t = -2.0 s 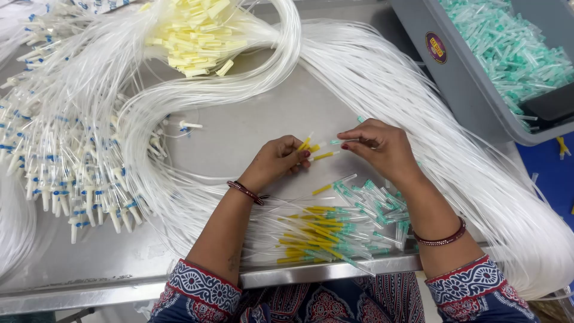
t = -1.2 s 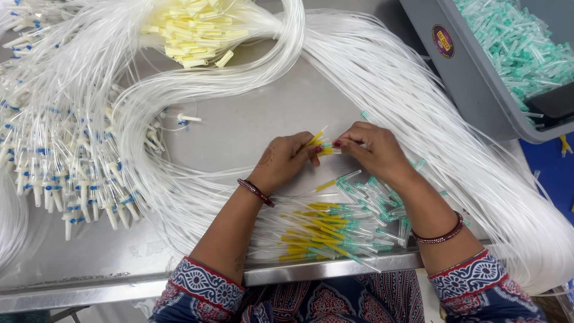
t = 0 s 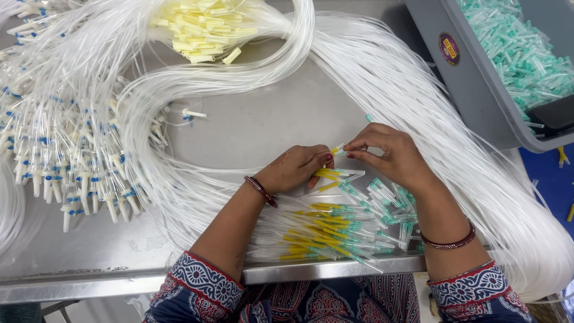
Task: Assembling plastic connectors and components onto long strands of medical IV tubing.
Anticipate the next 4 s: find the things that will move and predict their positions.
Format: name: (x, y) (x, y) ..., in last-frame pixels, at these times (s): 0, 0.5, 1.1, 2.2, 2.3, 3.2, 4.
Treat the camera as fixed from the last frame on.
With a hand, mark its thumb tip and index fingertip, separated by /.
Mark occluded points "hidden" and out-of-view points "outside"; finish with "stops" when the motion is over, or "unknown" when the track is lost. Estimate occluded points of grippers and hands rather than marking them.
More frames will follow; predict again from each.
teal needle with clear cap: hidden hidden (375, 184) (358, 153) (359, 153) (355, 151) (354, 155)
left hand: (327, 154)/(327, 169) (329, 158)/(327, 167) (329, 156)/(328, 160) (334, 155)/(333, 161) (333, 155)/(333, 161) (337, 155)/(337, 153) (338, 157)/(338, 153)
right hand: (350, 158)/(346, 149) (352, 156)/(346, 151) (377, 191)/(383, 183) (356, 162)/(353, 150) (356, 162)/(353, 150) (358, 158)/(353, 142) (353, 163)/(352, 152)

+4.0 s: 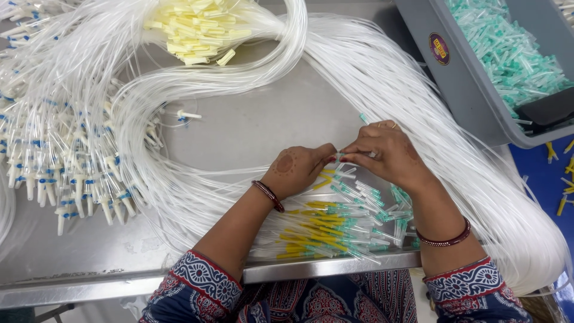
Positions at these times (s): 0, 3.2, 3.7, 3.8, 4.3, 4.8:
small bunch of yellow-tipped clear tubes: (326, 168) hidden hidden hidden (270, 108) (274, 109)
teal needle with clear cap: hidden hidden hidden hidden (311, 96) (295, 110)
right hand: (346, 163)/(344, 152) (392, 110)/(398, 96) unknown

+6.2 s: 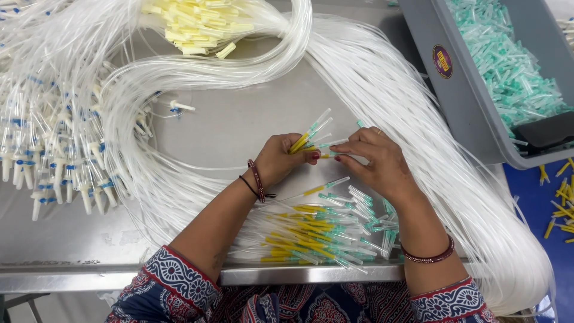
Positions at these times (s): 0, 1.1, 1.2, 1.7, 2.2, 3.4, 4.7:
small bunch of yellow-tipped clear tubes: (303, 145) (305, 144) (305, 143) (305, 148) (308, 153) (305, 157) (314, 147)
teal needle with clear cap: (342, 155) (332, 138) (333, 137) hidden hidden hidden hidden
teal needle with clear cap: hidden hidden hidden (349, 185) (353, 175) (352, 167) hidden
left hand: (316, 154)/(317, 154) (307, 144)/(308, 139) (302, 143)/(303, 138) (305, 143)/(306, 146) (310, 150)/(310, 152) (303, 148)/(303, 147) (319, 154)/(319, 150)
right hand: (339, 163)/(333, 148) (360, 159)/(358, 148) (361, 175)/(360, 169) (355, 192)/(355, 183) (359, 173)/(357, 165) (352, 149)/(347, 142) (352, 149)/(348, 140)

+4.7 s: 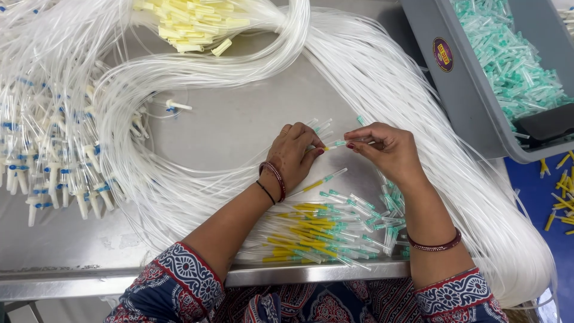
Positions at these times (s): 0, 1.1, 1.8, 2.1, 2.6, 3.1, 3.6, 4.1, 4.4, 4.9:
small bunch of yellow-tipped clear tubes: (314, 144) (314, 141) (303, 149) (307, 157) (295, 147) (309, 204) hidden hidden hidden hidden
tubing bundle with yellow connectors and teal needles: (300, 234) (300, 234) (300, 234) (300, 234) (300, 234) (306, 228) (297, 226) (259, 234) (214, 235) (210, 249)
left hand: (319, 151)/(319, 147) (319, 145)/(318, 141) (284, 145)/(275, 129) (287, 179)/(276, 165) (269, 177)/(261, 167) (253, 241)/(266, 212) (271, 242)/(269, 211) (217, 250)/(220, 233) (167, 253)/(173, 231) (261, 64)/(279, 13)
right hand: (353, 145)/(349, 136) (352, 142)/(348, 136) (361, 135)/(361, 126) (354, 139)/(354, 132) (355, 139)/(353, 132) (353, 138)/(353, 132) (367, 144)/(365, 133) (346, 207)/(340, 189) (356, 214)/(352, 207) (363, 168)/(365, 145)

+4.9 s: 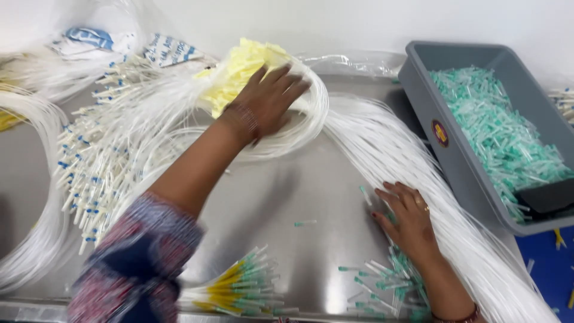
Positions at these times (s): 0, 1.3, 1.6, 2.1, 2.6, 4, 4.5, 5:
tubing bundle with yellow connectors and teal needles: (229, 287) (246, 275) (244, 280) (249, 279) (249, 249) stops
tubing bundle with bare yellow connectors: hidden (326, 110) (313, 105) (329, 64) (355, 69) (403, 179) (396, 191) (498, 237)
left hand: (287, 120)/(304, 83) (217, 202)/(228, 180) (217, 202)/(227, 184) (229, 201)/(224, 195) (309, 88)/(301, 10) unknown
right hand: (377, 213)/(378, 192) (322, 130)/(325, 95) (310, 122)/(312, 95) (322, 74)/(323, 59) (319, 68)/(312, 52) outside outside outside

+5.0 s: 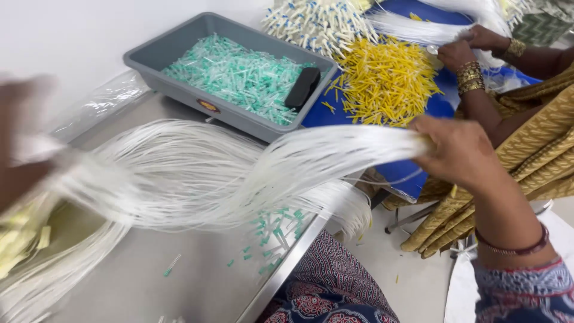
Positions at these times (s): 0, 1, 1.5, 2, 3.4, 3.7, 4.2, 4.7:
tubing bundle with bare yellow connectors: (233, 197) hidden hidden hidden (29, 277) (36, 294) outside outside
single clear tube with yellow connector: hidden hidden hidden hidden (72, 289) (11, 240) (5, 242) (19, 283)
right hand: (413, 153)/(414, 135) (443, 99)/(441, 95) unknown

